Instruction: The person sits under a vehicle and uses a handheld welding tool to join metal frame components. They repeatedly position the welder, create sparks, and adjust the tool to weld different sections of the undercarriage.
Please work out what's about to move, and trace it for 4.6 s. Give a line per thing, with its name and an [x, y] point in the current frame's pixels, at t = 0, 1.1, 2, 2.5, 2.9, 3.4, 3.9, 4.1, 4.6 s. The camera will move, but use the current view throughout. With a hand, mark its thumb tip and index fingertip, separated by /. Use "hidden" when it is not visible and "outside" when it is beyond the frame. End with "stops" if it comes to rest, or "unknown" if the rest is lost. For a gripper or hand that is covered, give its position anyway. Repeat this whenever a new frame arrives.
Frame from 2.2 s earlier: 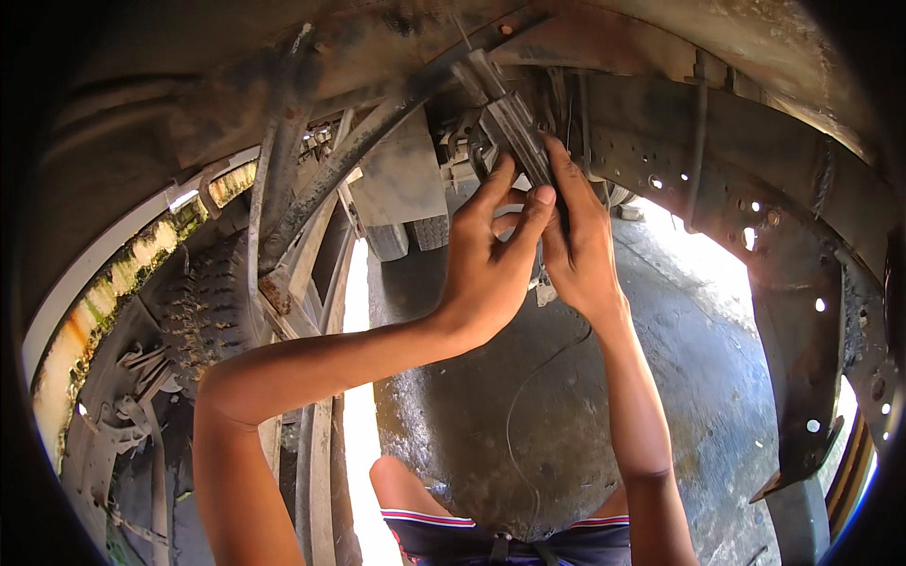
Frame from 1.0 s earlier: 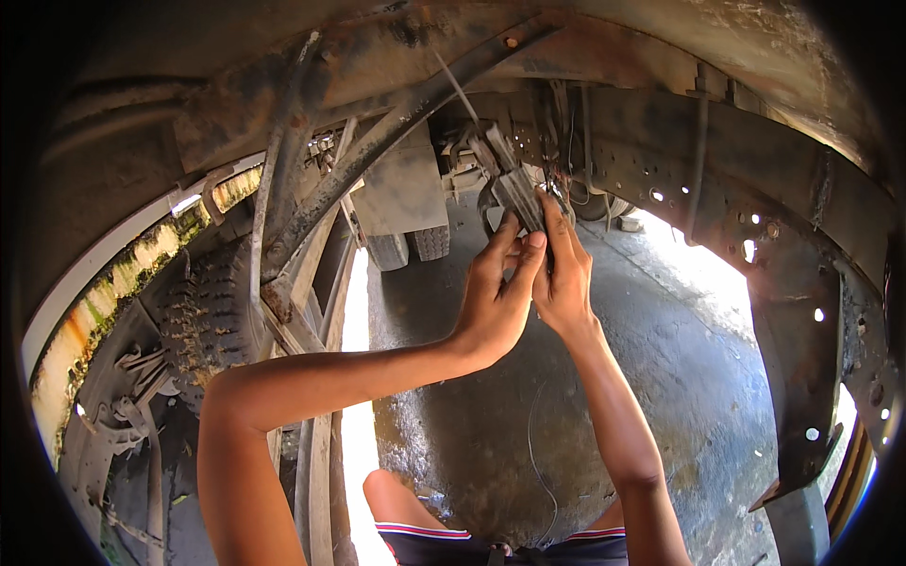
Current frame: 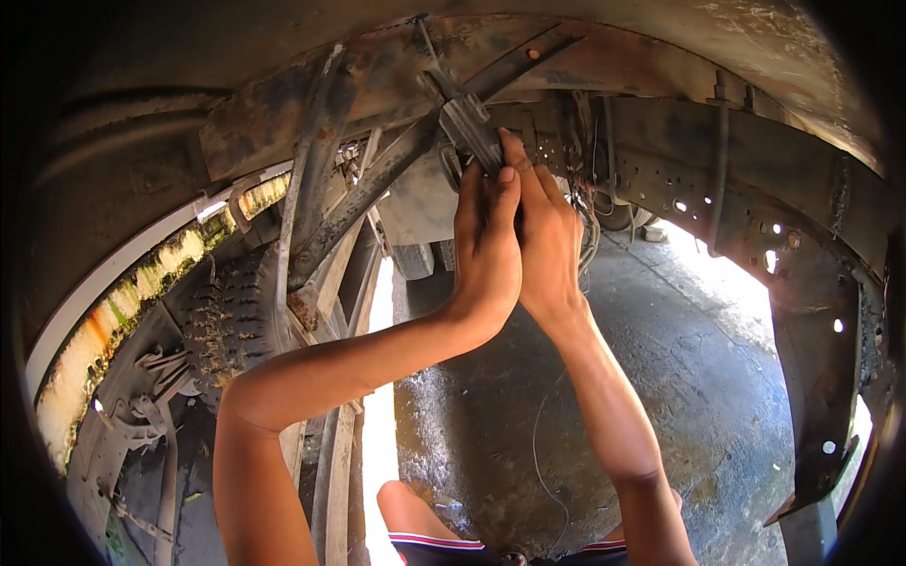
black welding electrode holder with rod: [471, 132] [484, 125] [477, 150] [504, 131] [495, 117] [495, 115] [496, 113] [495, 113] [531, 140]
left hand: [507, 171]/[495, 156] [521, 173]/[522, 158] [530, 203]/[513, 175] [538, 173]/[538, 158] [528, 158]/[537, 149] [527, 153]/[537, 142] [532, 148]/[541, 147] [530, 150]/[537, 143] [559, 190]/[566, 184]
right hand: [504, 193]/[509, 131] [513, 187]/[520, 122] [509, 213]/[518, 146] [541, 190]/[544, 134] [535, 177]/[534, 115] [538, 174]/[534, 113] [531, 171]/[531, 112] [533, 173]/[531, 115] [555, 201]/[567, 144]

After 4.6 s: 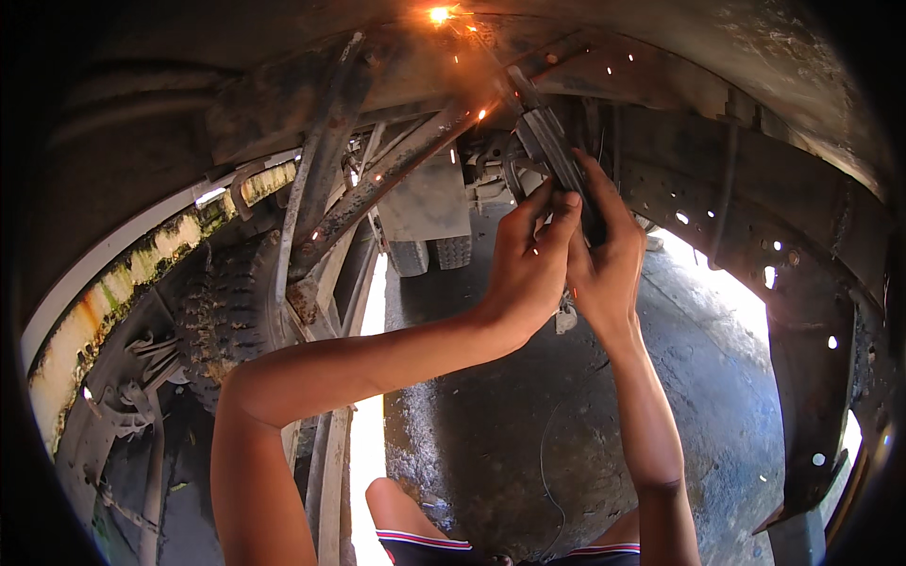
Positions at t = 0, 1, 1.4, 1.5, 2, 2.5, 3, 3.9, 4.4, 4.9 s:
black welding electrode holder with rod: [546, 144] [517, 111] [517, 110] [517, 110] [542, 132] [522, 108] [522, 108] [562, 153] [531, 112] [521, 102]
left hand: [572, 196]/[577, 190] [547, 152]/[559, 158] [549, 148]/[557, 155] [545, 151]/[551, 155] [568, 180]/[576, 185] [555, 150]/[564, 164] [552, 148]/[562, 166] [583, 195]/[587, 193] [559, 155]/[571, 162] [558, 141]/[563, 158]
right hand: [566, 207]/[581, 151] [543, 173]/[551, 114] [540, 170]/[550, 114] [544, 174]/[552, 120] [562, 190]/[578, 144] [549, 166]/[555, 117] [545, 163]/[554, 116] [565, 206]/[586, 160] [556, 167]/[566, 122] [547, 162]/[555, 116]

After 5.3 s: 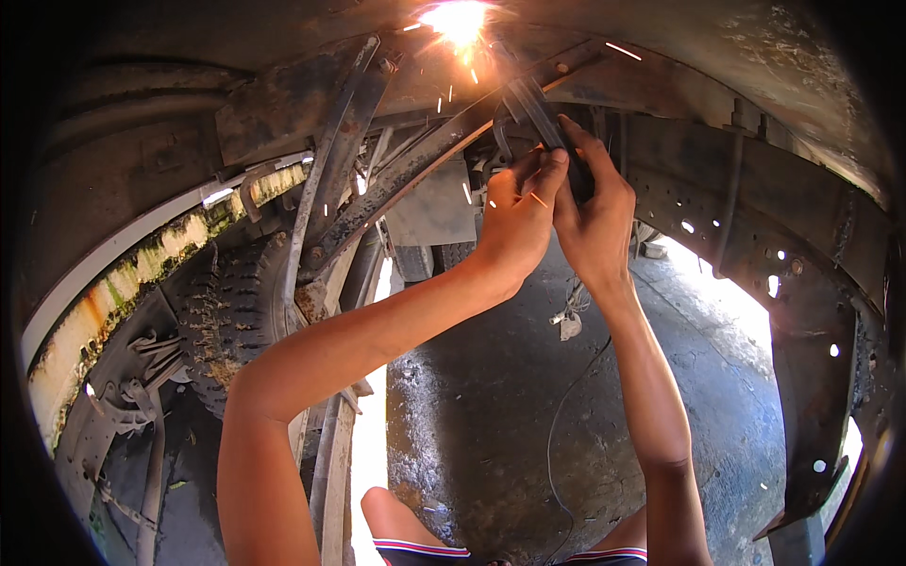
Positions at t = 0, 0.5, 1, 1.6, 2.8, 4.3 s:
black welding electrode holder with rod: [532, 110] [535, 111] [621, 365] [596, 435] [617, 395] [352, 109]
left hand: [570, 149]/[568, 162] [563, 150]/[568, 160] [583, 435]/[592, 394] [626, 396]/[646, 352] [696, 273]/[681, 232] [149, 441]/[140, 344]
right hand: [555, 168]/[565, 123] [556, 167]/[569, 122] [605, 395]/[611, 381] [584, 453]/[584, 450] [590, 381]/[604, 355] [391, 137]/[386, 89]

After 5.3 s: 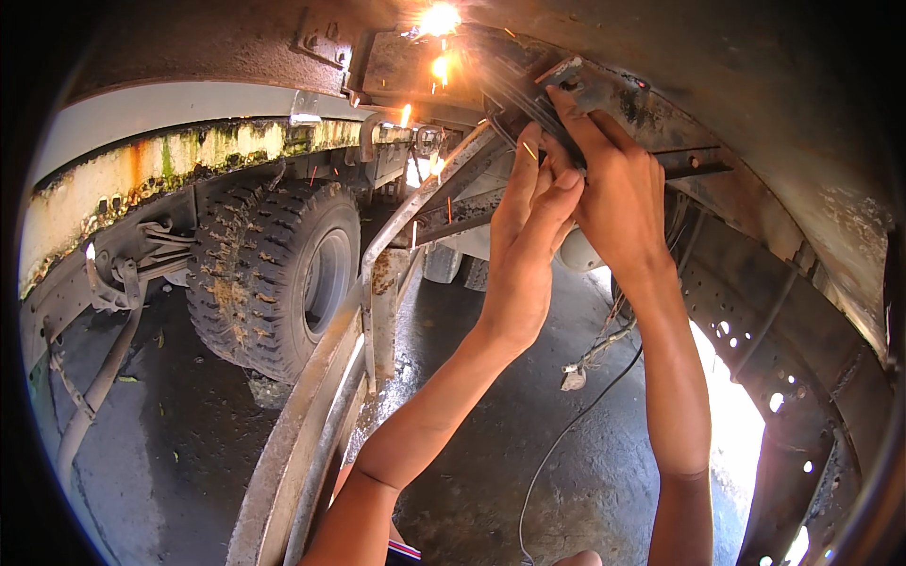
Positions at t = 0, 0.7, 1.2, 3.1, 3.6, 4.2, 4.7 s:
black welding electrode holder with rod: [532, 106] [531, 106] [528, 115] [515, 139] [536, 104] [541, 98] [540, 95]
left hand: [566, 175]/[534, 133] [577, 173]/[537, 134] [612, 223]/[536, 159] [628, 264]/[534, 182] [618, 189]/[548, 139] [620, 182]/[557, 132] [618, 180]/[557, 129]
right hand: [555, 147]/[556, 92] [555, 150]/[554, 89] [568, 169]/[571, 116] [561, 199]/[557, 132] [575, 164]/[576, 97] [573, 145]/[574, 92] [572, 147]/[572, 90]

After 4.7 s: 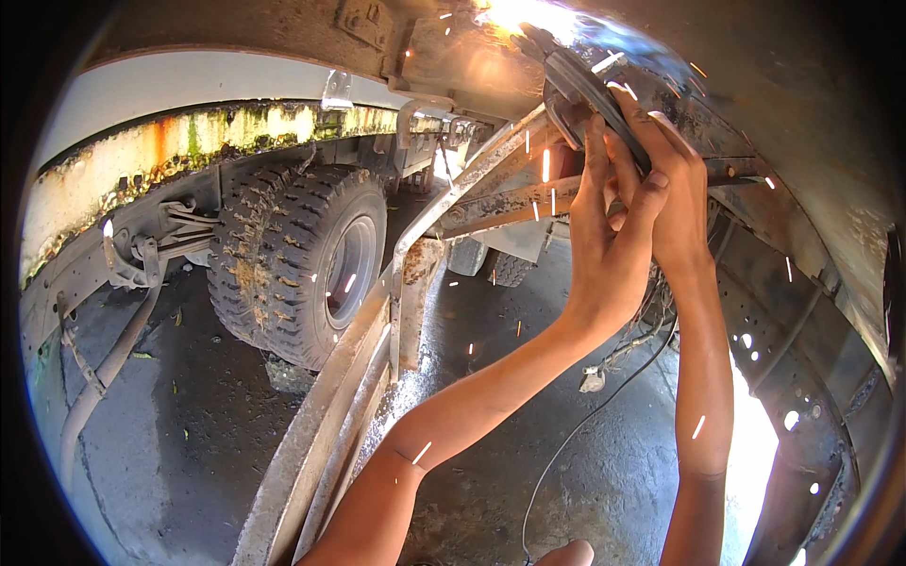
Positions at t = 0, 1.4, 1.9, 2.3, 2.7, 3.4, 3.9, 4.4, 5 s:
black welding electrode holder with rod: [585, 92] [569, 83] [570, 81] [580, 143] [579, 96] [577, 85] [575, 84] [552, 86] [582, 87]
left hand: [662, 184]/[600, 128] [653, 173]/[576, 116] [656, 170]/[589, 118] [673, 261]/[578, 182] [656, 192]/[582, 129] [653, 167]/[579, 115] [652, 167]/[581, 116] [636, 185]/[569, 127] [651, 188]/[590, 136]
right hand: [614, 147]/[617, 89] [598, 159]/[599, 75] [602, 151]/[599, 84] [612, 196]/[616, 134] [613, 154]/[614, 104] [610, 137]/[610, 91] [609, 135]/[610, 90] [590, 126]/[600, 78] [609, 136]/[613, 94]

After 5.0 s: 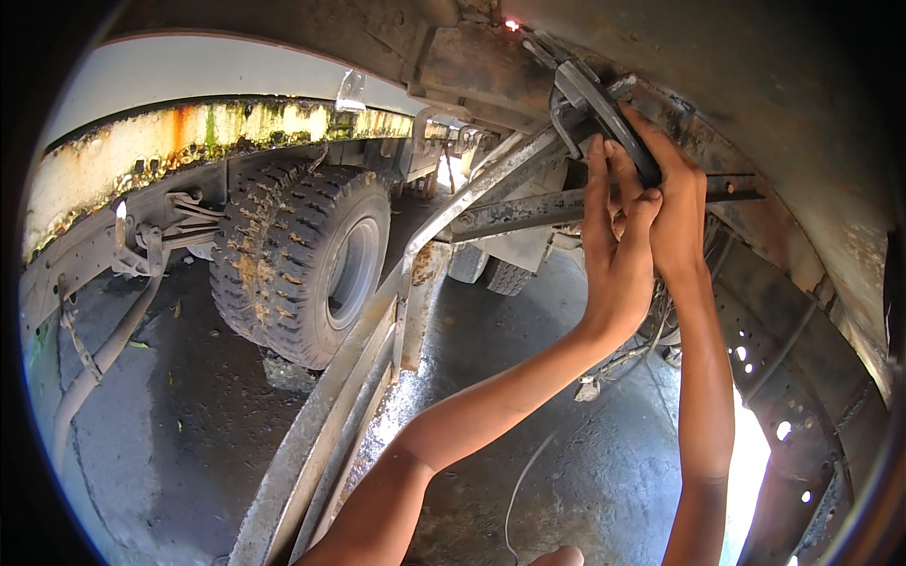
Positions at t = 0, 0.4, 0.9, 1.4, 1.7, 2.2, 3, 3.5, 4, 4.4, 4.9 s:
black welding electrode holder with rod: [593, 103] [592, 102] [589, 99] [590, 98] [590, 98] [569, 223] [626, 173] [607, 101] [599, 95] stops
right hand: [616, 150]/[622, 111] [618, 147]/[621, 107] [617, 146]/[620, 102] [616, 147]/[620, 105] [617, 145]/[619, 102] [600, 279]/[614, 218] [640, 241]/[657, 195] [634, 152]/[640, 104] [627, 141]/[630, 93] stops

